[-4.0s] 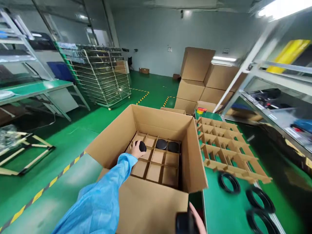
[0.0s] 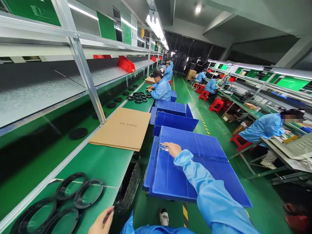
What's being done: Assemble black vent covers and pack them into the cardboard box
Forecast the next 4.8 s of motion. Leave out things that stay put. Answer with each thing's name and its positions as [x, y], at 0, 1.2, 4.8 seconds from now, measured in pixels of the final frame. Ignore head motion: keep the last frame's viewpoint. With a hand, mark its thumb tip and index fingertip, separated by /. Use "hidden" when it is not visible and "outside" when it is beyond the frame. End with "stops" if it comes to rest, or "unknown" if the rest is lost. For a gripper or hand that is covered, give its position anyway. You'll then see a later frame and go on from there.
silver utility knife: [164, 146] [215, 153] [226, 156]
blue corrugated plastic box: [195, 166] [195, 159] hidden
left hand: [114, 214]/[114, 211] [163, 173]/[153, 170] unknown
right hand: [167, 148]/[163, 145] [222, 154]/[216, 154] [234, 157]/[227, 156]

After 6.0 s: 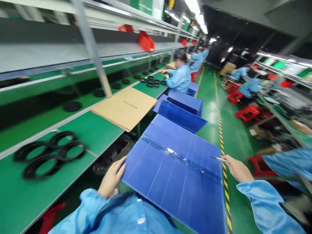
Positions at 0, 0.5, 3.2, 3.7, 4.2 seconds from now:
silver utility knife: [220, 159] [119, 129] hidden [119, 109] [86, 117]
blue corrugated plastic box: [175, 169] [147, 169] [140, 157] [140, 158] [162, 144]
left hand: [124, 166]/[125, 159] [123, 168]/[128, 158] [117, 168]/[125, 163] [117, 168]/[125, 164] [110, 164]/[119, 168]
right hand: [224, 161]/[217, 161] [146, 128]/[142, 133] unknown

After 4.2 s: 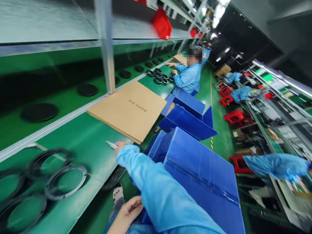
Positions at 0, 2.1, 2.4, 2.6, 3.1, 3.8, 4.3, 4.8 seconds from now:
silver utility knife: [112, 145] [161, 193] [161, 193] [161, 193] hidden hidden hidden hidden
blue corrugated plastic box: [202, 175] [205, 210] [222, 225] [212, 205] [216, 189] [228, 211] [227, 218] outside
left hand: [143, 205]/[147, 202] outside outside outside/[204, 218] [190, 203]/[189, 193] [199, 176]/[185, 174] [204, 190]/[192, 171] [211, 217]/[200, 181]
right hand: [112, 148]/[113, 145] [210, 210]/[208, 208] unknown

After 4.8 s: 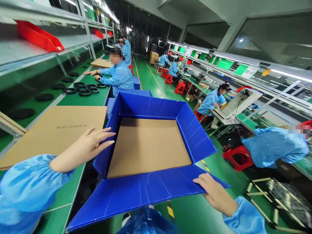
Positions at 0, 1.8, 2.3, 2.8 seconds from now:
blue corrugated plastic box: [149, 153] [153, 153] [153, 146] [150, 154]
left hand: [113, 145]/[117, 137] [138, 131]/[141, 123] [116, 115]/[113, 110] [130, 131]/[131, 121]

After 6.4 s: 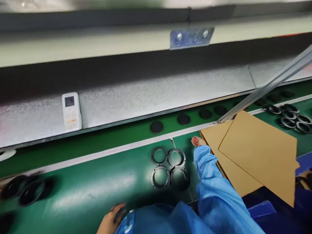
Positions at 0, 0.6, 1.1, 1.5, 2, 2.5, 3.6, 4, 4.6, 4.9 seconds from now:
black plastic flanged ring: [160, 177] [160, 177] [161, 179] [143, 181] [104, 193] [95, 199] [82, 208] stops
black plastic flanged ring: [159, 155] [159, 155] [160, 157] [145, 160] [127, 170] stops
black round mesh cap: [156, 127] [156, 127] [156, 127] [156, 127] [156, 127] [148, 131] [103, 210] [105, 207] [107, 205] [107, 202]
left hand: [124, 214]/[126, 211] [120, 220]/[123, 215] unknown
right hand: [194, 134]/[193, 136] [146, 187]/[146, 187] [163, 166]/[159, 159] [142, 174]/[140, 163] [135, 150]/[137, 149] [133, 136]/[135, 139] [70, 229]/[69, 229] [86, 214]/[79, 217] [91, 209]/[85, 205] [91, 207]/[85, 203]

